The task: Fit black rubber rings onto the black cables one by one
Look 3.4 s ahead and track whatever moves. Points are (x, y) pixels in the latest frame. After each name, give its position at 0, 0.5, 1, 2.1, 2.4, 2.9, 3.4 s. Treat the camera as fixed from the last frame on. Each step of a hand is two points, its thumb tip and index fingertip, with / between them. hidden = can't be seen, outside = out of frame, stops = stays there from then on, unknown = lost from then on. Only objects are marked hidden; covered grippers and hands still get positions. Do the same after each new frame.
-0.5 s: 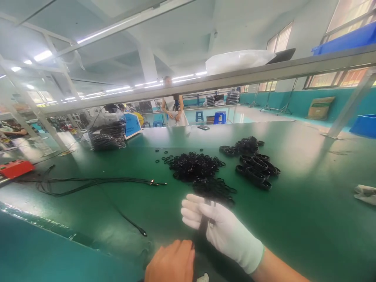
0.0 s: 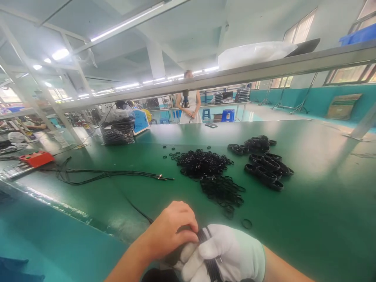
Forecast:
black cable: (209, 255) (206, 241) (209, 243) (199, 226) (202, 226) (202, 229) (206, 226)
left hand: (197, 234)/(196, 236) (202, 232)/(204, 230) (200, 234)/(213, 223) (188, 220)/(201, 220) (190, 221)/(197, 205) (190, 223)/(197, 206) (194, 228)/(201, 207)
right hand: (204, 253)/(187, 261) (202, 248)/(187, 256) (211, 248)/(203, 252) (198, 253)/(180, 226) (198, 243)/(184, 232) (195, 244)/(192, 246) (199, 236)/(189, 238)

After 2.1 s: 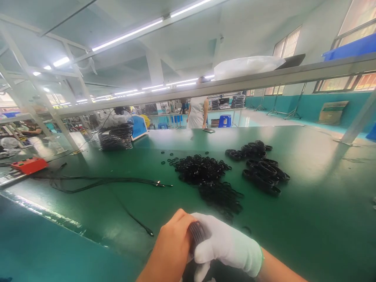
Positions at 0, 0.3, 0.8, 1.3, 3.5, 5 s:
black cable: (198, 237) (201, 236) (202, 239) (205, 236) (212, 230) (209, 232)
left hand: (187, 230)/(201, 230) (189, 231)/(195, 214) (189, 233)/(196, 214) (193, 239)/(200, 216) (197, 271)/(199, 268) (192, 245)/(194, 259)
right hand: (198, 265)/(178, 237) (197, 254)/(183, 243) (194, 256)/(191, 258) (198, 247)/(188, 249) (206, 242)/(204, 236) (220, 261)/(197, 224)

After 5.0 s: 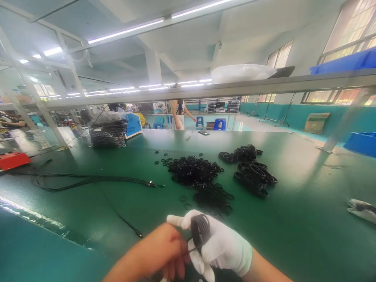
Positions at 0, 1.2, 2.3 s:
black cable: (200, 232) (187, 226) hidden
left hand: (182, 245)/(183, 259) (174, 217)/(186, 213) (139, 184)/(140, 178)
right hand: (208, 260)/(188, 224) (195, 216)/(178, 236) unknown

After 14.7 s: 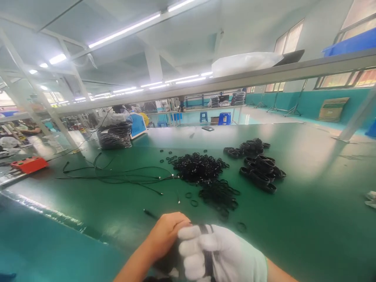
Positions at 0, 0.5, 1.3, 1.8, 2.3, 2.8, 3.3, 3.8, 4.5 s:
black cable: (207, 251) (209, 233) (204, 262) (204, 251) (202, 252) (208, 251) (199, 242) (202, 236) (202, 242)
left hand: (187, 223)/(190, 234) (190, 247)/(194, 261) (196, 241)/(195, 247) (193, 237)/(198, 236) (191, 242)/(199, 250) (203, 243)/(214, 249) (189, 232)/(203, 243) (192, 230)/(199, 217) (193, 231)/(199, 217)
right hand: (207, 246)/(195, 235) (202, 219)/(195, 210) (200, 264)/(184, 273) (201, 252)/(186, 266) (198, 278)/outside (210, 273)/outside (200, 267)/(184, 236) (198, 257)/(186, 245) (194, 251)/(187, 264)

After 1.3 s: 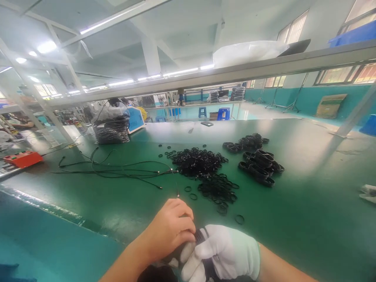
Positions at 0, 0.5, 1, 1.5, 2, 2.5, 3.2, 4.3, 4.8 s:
black cable: (204, 251) (204, 241) (201, 242) (208, 241) (199, 233) (202, 227) (201, 233) (215, 199) (213, 208)
left hand: (196, 232)/(194, 237) (192, 228)/(197, 227) (191, 233)/(198, 239) (202, 233)/(213, 239) (189, 223)/(202, 233) (191, 221)/(199, 208) (192, 222)/(199, 209) (197, 200)/(194, 212) unknown
right hand: (200, 253)/(184, 261) (201, 242)/(186, 255) (198, 266)/(190, 272) (211, 262)/(205, 276) (200, 257)/(184, 227) (198, 246)/(186, 235) (194, 241)/(187, 253) (211, 206)/(203, 200) (203, 223)/(194, 205)

